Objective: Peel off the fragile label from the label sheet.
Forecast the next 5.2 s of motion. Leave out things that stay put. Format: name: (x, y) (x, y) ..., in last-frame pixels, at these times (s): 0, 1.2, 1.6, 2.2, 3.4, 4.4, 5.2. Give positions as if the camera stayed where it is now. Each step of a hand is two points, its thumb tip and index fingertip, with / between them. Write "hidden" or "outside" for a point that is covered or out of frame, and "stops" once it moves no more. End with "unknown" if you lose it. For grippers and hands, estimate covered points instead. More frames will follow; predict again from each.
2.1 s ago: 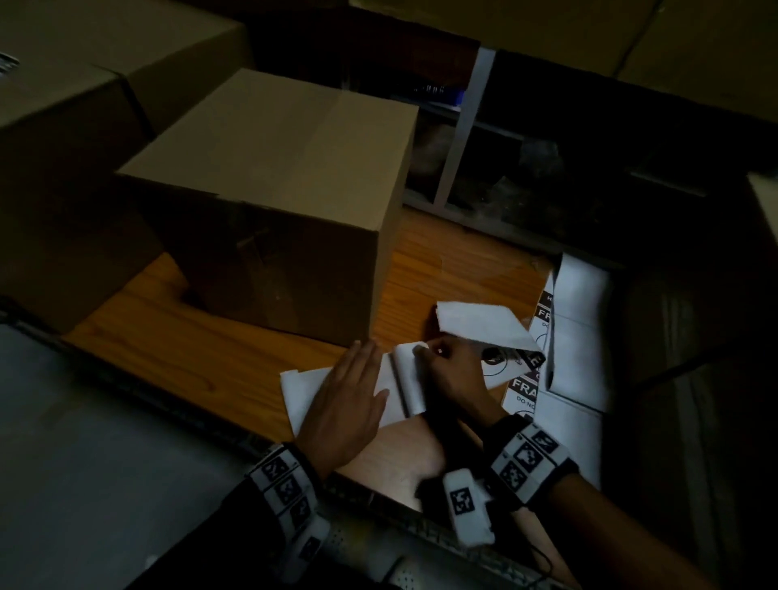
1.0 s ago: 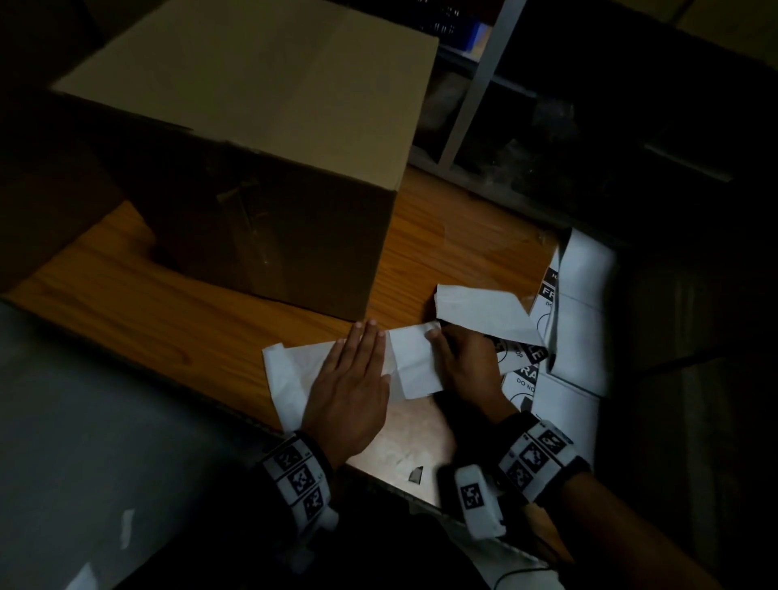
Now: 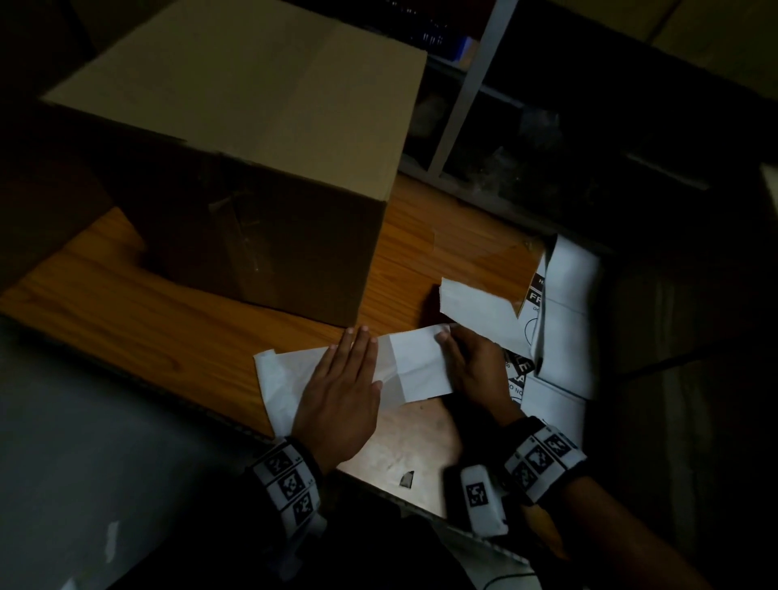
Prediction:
strip of fragile labels on white backing: (401, 367) (424, 359) (412, 359) (406, 361) (416, 361) (434, 357) (434, 363)
left hand: (377, 383)/(368, 340) (404, 360)/(411, 336) (387, 371)/(386, 332) (388, 368)/(382, 329) (388, 370)/(381, 331) (416, 359)/(419, 305) (422, 371)/(400, 333)
right hand: (443, 329)/(440, 344) (452, 333)/(446, 350) (452, 331)/(455, 356) (449, 328)/(443, 337) (467, 327)/(462, 337) (480, 334)/(478, 339) (478, 329)/(481, 353)

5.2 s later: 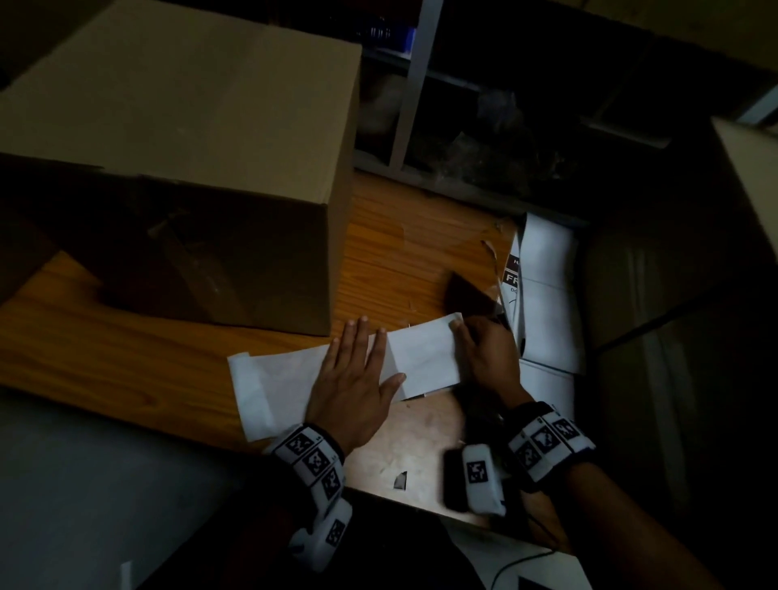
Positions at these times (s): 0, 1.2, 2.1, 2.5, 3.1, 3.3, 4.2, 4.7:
strip of fragile labels on white backing: (416, 359) (427, 361) (435, 364) (430, 363) (433, 368) (433, 364) (437, 352) (436, 347)
left hand: (402, 369)/(378, 333) (402, 379)/(387, 329) (418, 350)/(410, 311) (412, 380)/(392, 333) (410, 384)/(394, 331) stops
right hand: (455, 318)/(461, 343) (470, 320)/(474, 342) (475, 332)/(476, 345) (475, 323)/(476, 347) (486, 330)/(484, 350) (482, 324)/(483, 344) (465, 300)/(474, 319) (456, 291)/(462, 305)

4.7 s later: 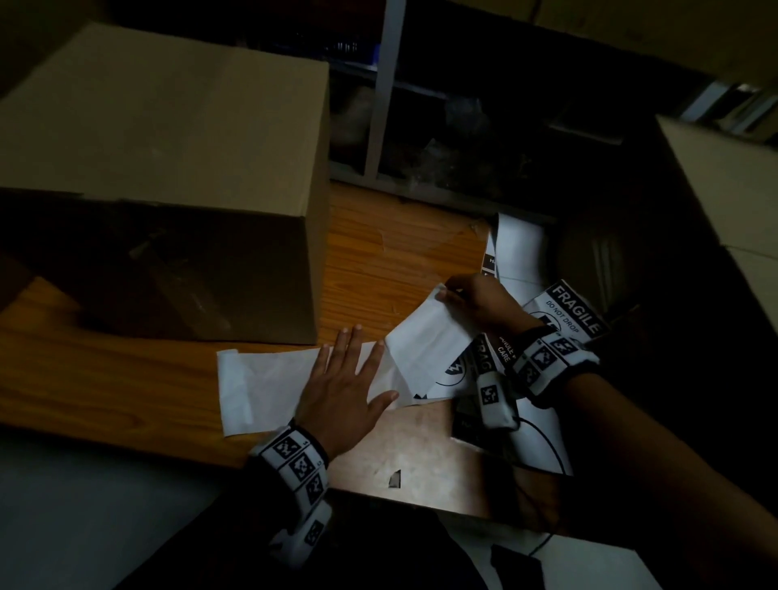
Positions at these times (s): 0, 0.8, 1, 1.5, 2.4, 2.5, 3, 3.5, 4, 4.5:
strip of fragile labels on white backing: (421, 347) (421, 356) (419, 357) (421, 367) (414, 361) (412, 353) (420, 350) (399, 344) (395, 342) (391, 362)
left hand: (396, 388)/(379, 337) (389, 393)/(377, 338) (385, 394)/(375, 340) (384, 394)/(377, 341) (382, 396)/(354, 358) (383, 396)/(354, 362) (392, 394)/(358, 341) (349, 373)/(362, 375) (370, 369)/(377, 385) (309, 378)/(293, 390)
right hand: (437, 291)/(443, 304) (447, 302)/(463, 313) (451, 301)/(453, 316) (478, 324)/(463, 308) (446, 326)/(438, 344) (452, 314)/(434, 331) (397, 357)/(404, 395) (406, 374)/(387, 364) (387, 369)/(382, 360) (397, 375)/(387, 352)

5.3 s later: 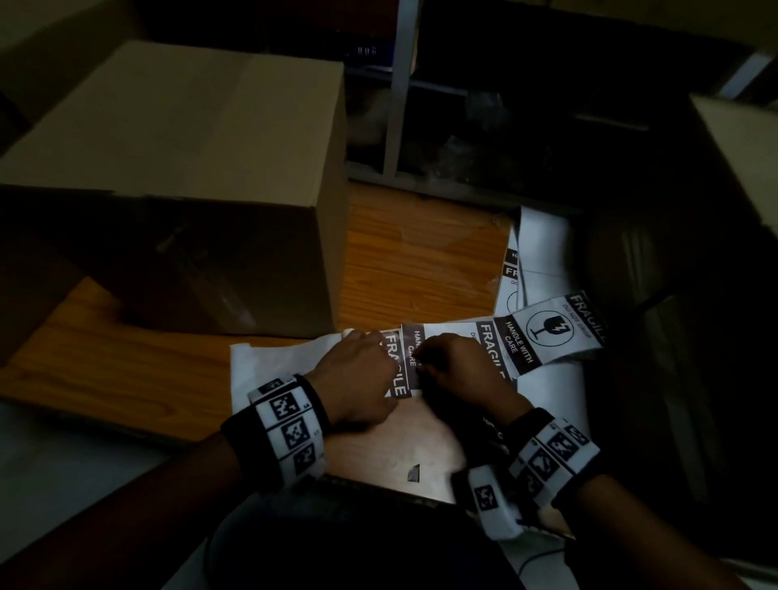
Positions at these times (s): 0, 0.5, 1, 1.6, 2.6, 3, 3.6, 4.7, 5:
strip of fragile labels on white backing: (408, 359) (402, 358) (403, 357) (402, 357) (417, 356) (415, 375) (397, 363) (401, 381) (405, 378)
left hand: (399, 391)/(388, 376) (383, 332)/(388, 324) (387, 320)/(387, 326) (365, 398)/(364, 372) (410, 331)/(394, 346) (374, 357)/(352, 376) (285, 405)/(250, 435) (386, 375)/(394, 342) (382, 383)/(394, 335)
right hand: (418, 365)/(414, 354) (407, 354)/(401, 315) (412, 352)/(406, 317) (417, 375)/(407, 350) (415, 331)/(416, 318) (426, 333)/(417, 324) (409, 329)/(418, 318) (400, 339)/(396, 340) (404, 343)/(401, 346)

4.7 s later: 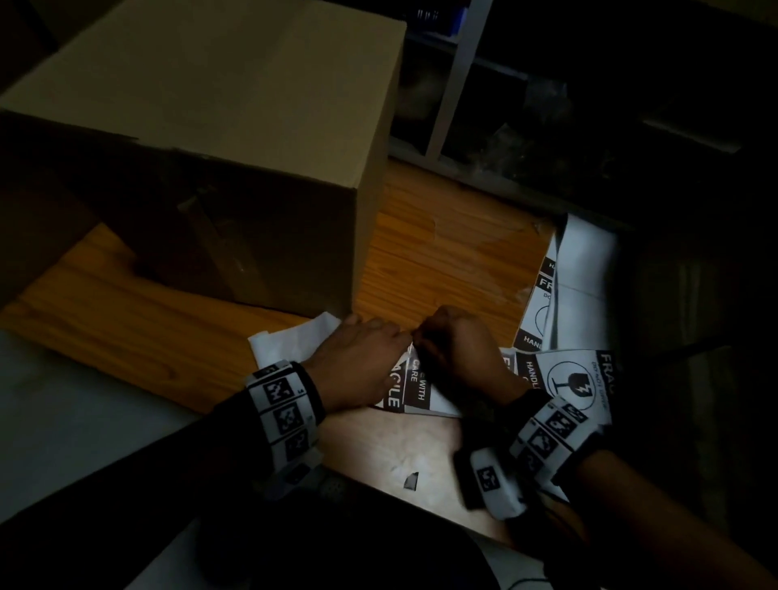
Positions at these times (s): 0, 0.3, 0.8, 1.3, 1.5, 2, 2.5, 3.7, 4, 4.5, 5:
strip of fragile labels on white backing: (413, 383) (417, 380) (418, 376) (417, 378) (418, 377) (408, 383) (408, 379) (400, 376) (403, 373) (408, 371) (390, 380)
left hand: (398, 374)/(411, 341) (393, 382)/(412, 333) (396, 378)/(414, 331) (392, 376)/(416, 334) (389, 375)/(411, 332) (384, 370)/(409, 331) (386, 374)/(410, 333) (383, 372)/(409, 331) (385, 374)/(411, 333) (385, 376)/(400, 327) (380, 404)/(396, 327)
right hand: (418, 339)/(413, 339) (422, 344)/(418, 346) (430, 349)/(426, 354) (445, 358)/(436, 343) (449, 345)/(442, 311) (412, 358)/(407, 354) (419, 369)/(416, 367) (404, 390)/(403, 367) (405, 395)/(404, 369) (421, 371)/(413, 348) (386, 394)/(387, 384)

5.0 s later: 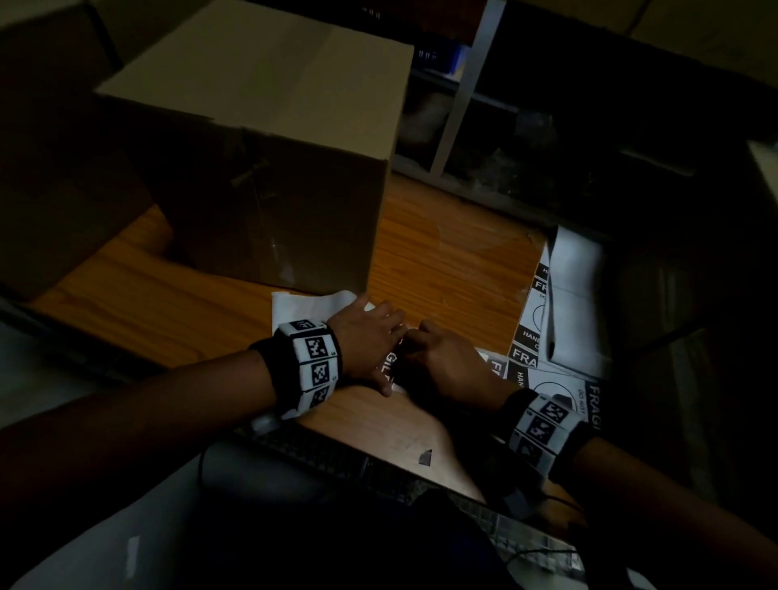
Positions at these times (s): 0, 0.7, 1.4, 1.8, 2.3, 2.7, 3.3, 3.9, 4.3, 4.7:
strip of fragile labels on white backing: (404, 365) (412, 355) (427, 352) (450, 345) (455, 337) (427, 329) (420, 329) (414, 329) (408, 326) (386, 326)
left hand: (395, 386)/(408, 318) (391, 387)/(410, 315) (395, 389)/(409, 302) (411, 364)/(404, 280) (399, 385)/(403, 294) (361, 374)/(379, 290) (338, 395)/(359, 350) (305, 393)/(325, 382) (311, 395)/(330, 382) (305, 371)/(326, 340)
right hand: (401, 376)/(400, 370) (413, 376)/(413, 364) (451, 352)/(442, 341) (462, 357)/(461, 355) (395, 365)/(390, 364) (366, 364)/(369, 348) (377, 339)/(379, 366) (386, 343)/(384, 359) (375, 371)/(385, 339) (349, 327)/(361, 344)

